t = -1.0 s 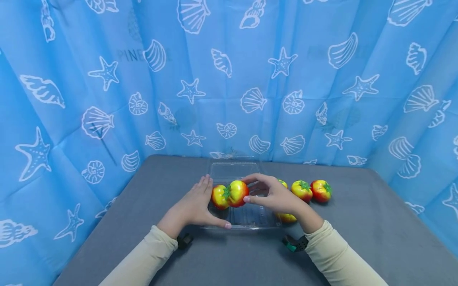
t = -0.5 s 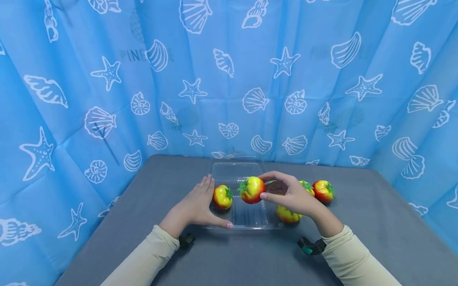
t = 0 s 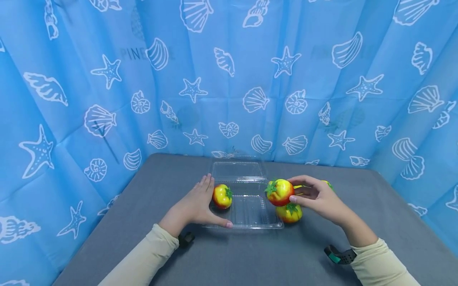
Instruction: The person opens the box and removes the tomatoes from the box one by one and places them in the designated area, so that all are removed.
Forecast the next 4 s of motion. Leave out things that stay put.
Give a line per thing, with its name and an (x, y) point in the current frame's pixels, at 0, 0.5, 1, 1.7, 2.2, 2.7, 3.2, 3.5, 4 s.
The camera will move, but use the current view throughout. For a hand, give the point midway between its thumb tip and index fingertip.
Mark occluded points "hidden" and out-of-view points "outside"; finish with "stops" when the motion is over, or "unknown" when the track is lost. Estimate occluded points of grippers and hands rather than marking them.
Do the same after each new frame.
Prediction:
red and yellow tomato: (280, 192) (309, 197) (314, 199) (313, 207) stops
right hand: (294, 191) (321, 193) (328, 196) (327, 202) (332, 208) (329, 210) (332, 206) (331, 203) (322, 195)

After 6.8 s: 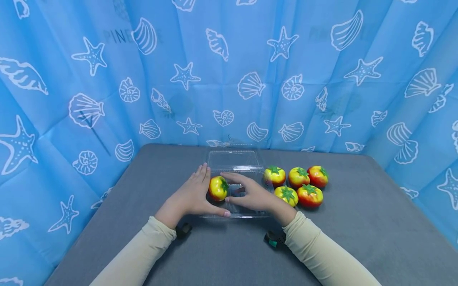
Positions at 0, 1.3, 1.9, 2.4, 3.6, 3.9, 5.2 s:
red and yellow tomato: (218, 188) (220, 195) (230, 181) (244, 178) (311, 174) (321, 174) (333, 186)
right hand: (228, 187) (229, 192) (240, 178) (254, 176) (324, 172) (333, 173) (345, 182)

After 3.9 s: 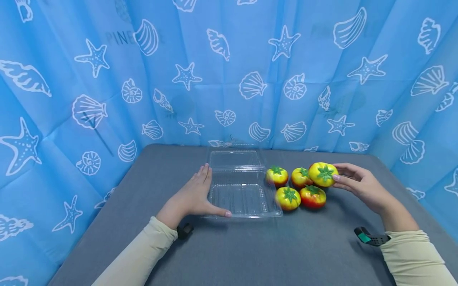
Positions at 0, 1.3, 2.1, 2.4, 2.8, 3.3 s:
red and yellow tomato: (323, 175) (336, 186) (340, 196) (341, 199) (340, 200) hidden
right hand: (336, 173) (349, 182) (350, 192) stops

